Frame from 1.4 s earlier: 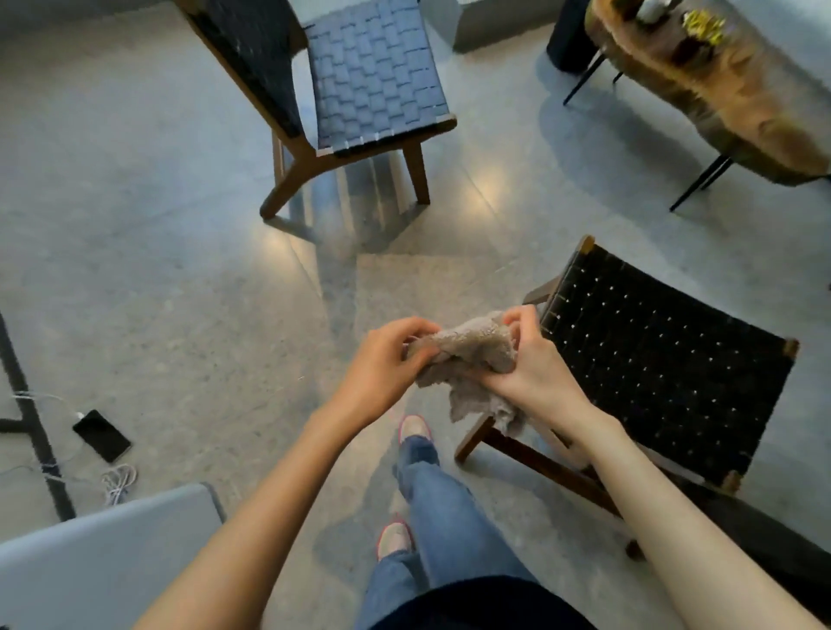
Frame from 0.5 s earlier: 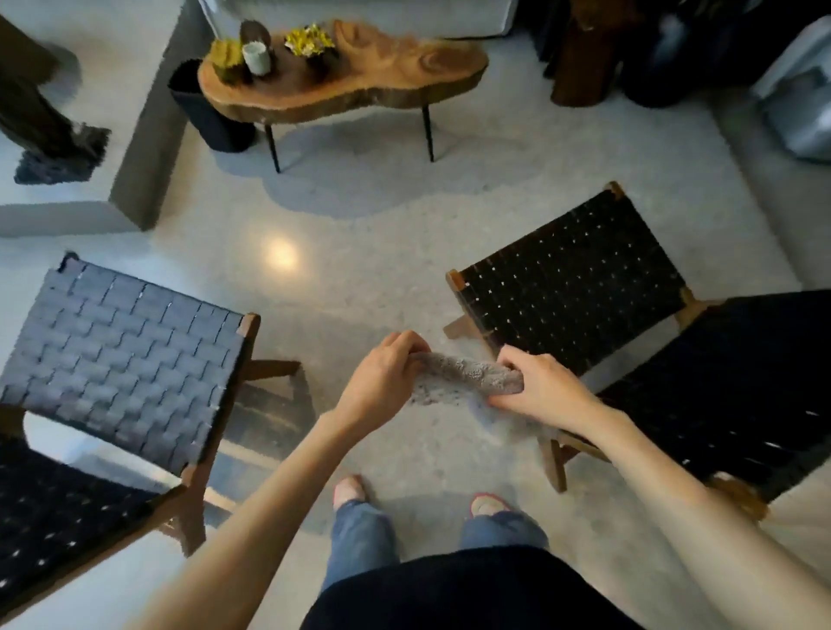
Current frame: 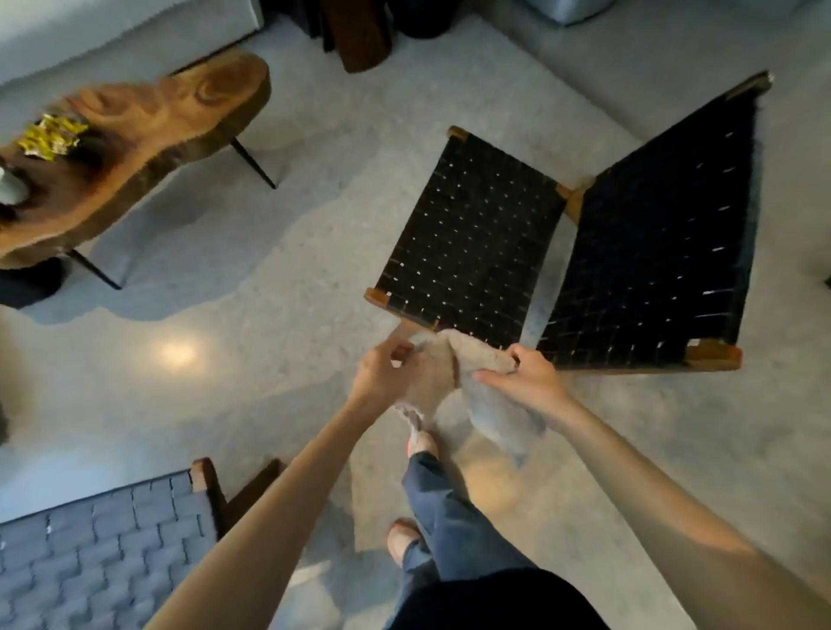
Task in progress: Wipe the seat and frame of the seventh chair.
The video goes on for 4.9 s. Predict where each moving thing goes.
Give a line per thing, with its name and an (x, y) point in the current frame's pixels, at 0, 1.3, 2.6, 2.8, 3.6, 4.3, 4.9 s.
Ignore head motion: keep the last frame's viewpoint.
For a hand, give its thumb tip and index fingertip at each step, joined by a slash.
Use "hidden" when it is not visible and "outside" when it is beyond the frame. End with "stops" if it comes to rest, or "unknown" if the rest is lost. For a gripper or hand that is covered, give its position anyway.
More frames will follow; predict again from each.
gray textured cleaning cloth: (467, 383) (719, 395) (622, 366) (589, 367) (537, 370) (508, 357) (497, 357)
left hand: (417, 351)/(416, 346) (642, 335)/(669, 331) (565, 357)/(591, 348) (536, 355)/(558, 347) (507, 357)/(526, 351) (471, 350)/(490, 335) (471, 351)/(489, 335)
right hand: (469, 370)/(494, 368) (732, 388)/(734, 401) (621, 357)/(649, 380) (586, 359)/(613, 378) (530, 364)/(548, 381) (497, 368)/(523, 357) (493, 355)/(511, 365)

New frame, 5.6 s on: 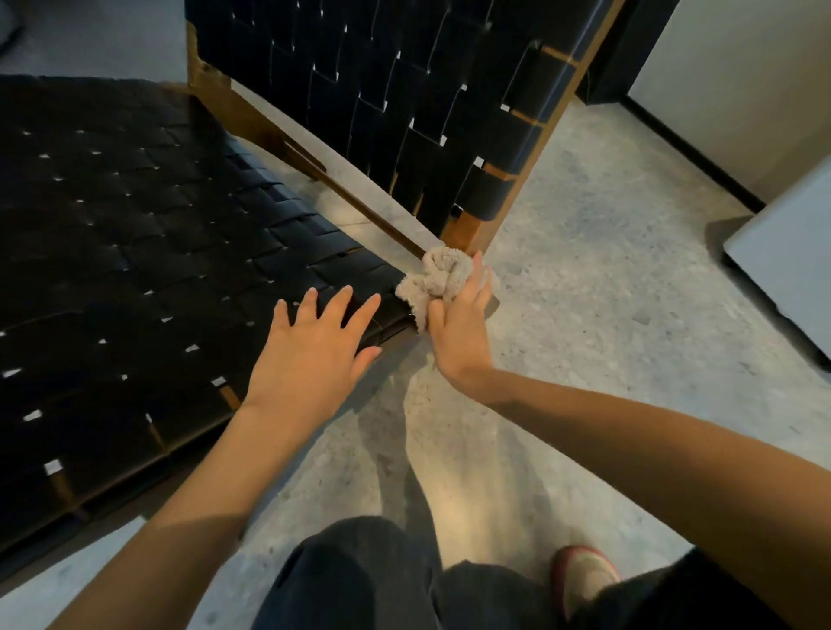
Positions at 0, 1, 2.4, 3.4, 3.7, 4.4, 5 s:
gray textured cleaning cloth: (436, 283) (462, 304) (429, 317) (405, 354) (315, 411) outside (210, 530)
left hand: (379, 344)/(377, 280) (433, 309)/(422, 267) (383, 417)/(347, 366) (368, 374)/(360, 381) (263, 445)/(257, 456) outside (102, 567)/(105, 574)
right hand: (434, 292)/(475, 251) (447, 306)/(484, 258) (380, 381)/(402, 307) (397, 359)/(388, 323) (317, 415)/(299, 380) outside (228, 545)/(237, 498)

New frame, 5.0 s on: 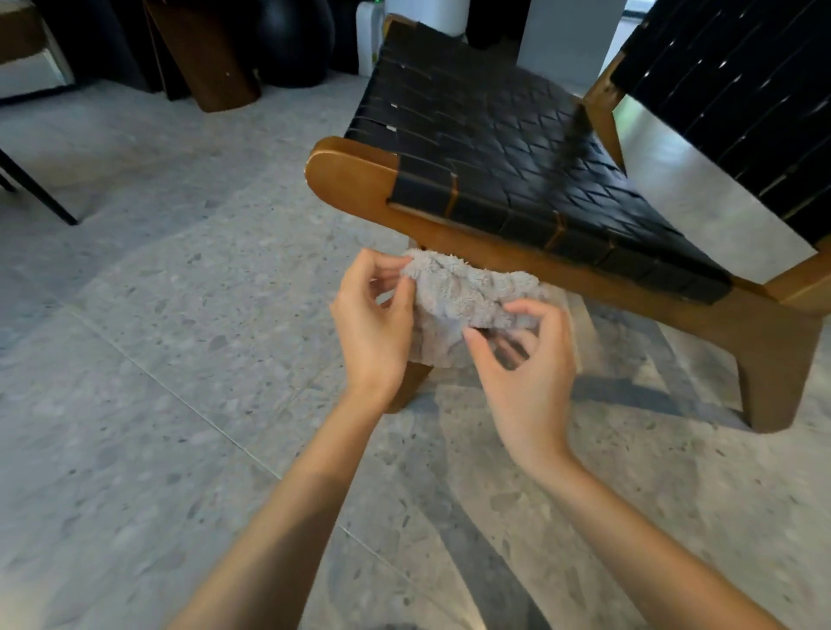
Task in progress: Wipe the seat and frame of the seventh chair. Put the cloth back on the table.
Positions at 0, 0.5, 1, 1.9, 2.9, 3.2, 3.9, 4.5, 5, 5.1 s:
gray textured cleaning cloth: (470, 305) (461, 299) (413, 368) (444, 322) (394, 404) (408, 407) (300, 405) hidden hidden hidden
left hand: (405, 273)/(414, 267) (451, 298)/(420, 248) (399, 374)/(389, 335) (430, 328)/(429, 312) (382, 404)/(374, 415) (396, 401)/(395, 396) (288, 425)/(276, 406) unknown
right hand: (466, 331)/(501, 300) (469, 310)/(495, 277) (421, 378)/(422, 360) (456, 342)/(476, 301) (400, 411)/(409, 407) (412, 412)/(431, 409) (324, 418)/(329, 396) unknown

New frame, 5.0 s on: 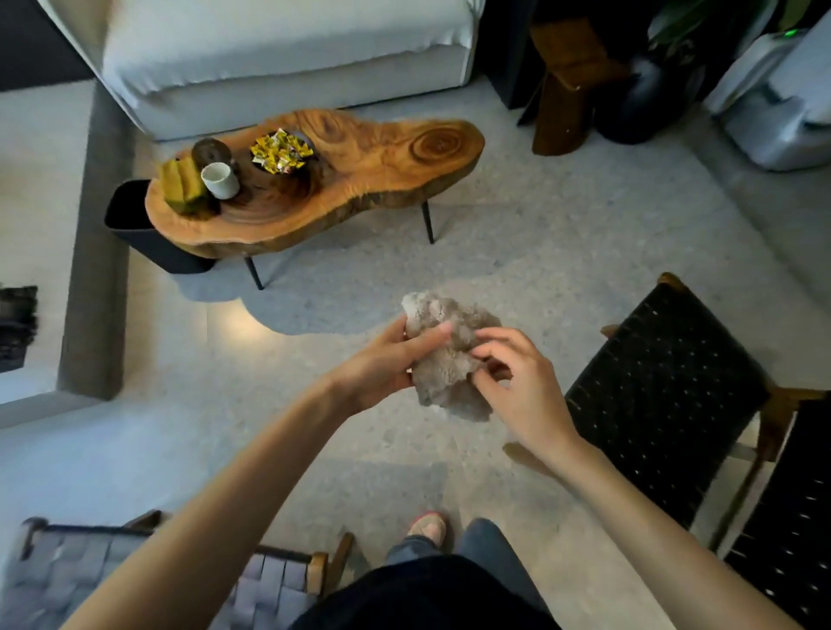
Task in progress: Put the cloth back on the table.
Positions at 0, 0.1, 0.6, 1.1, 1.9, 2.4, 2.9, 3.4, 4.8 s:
gray textured cleaning cloth: (448, 353) (437, 349) (401, 222) (370, 115) (371, 73) (381, 146) (382, 161) (386, 166) (358, 150)
left hand: (457, 333)/(453, 324) (448, 348)/(402, 286) (353, 221)/(358, 210) (319, 95)/(321, 99) (332, 85)/(341, 82) (344, 151)/(349, 156) (347, 148)/(343, 153) (358, 167)/(361, 156) (333, 167)/(336, 162)
right hand: (469, 367)/(466, 356) (457, 338)/(459, 337) (442, 173)/(438, 177) (423, 85)/(412, 90) (416, 73)/(413, 74) (420, 144)/(416, 148) (416, 148)/(416, 151) (417, 164)/(426, 165) (346, 153)/(345, 153)

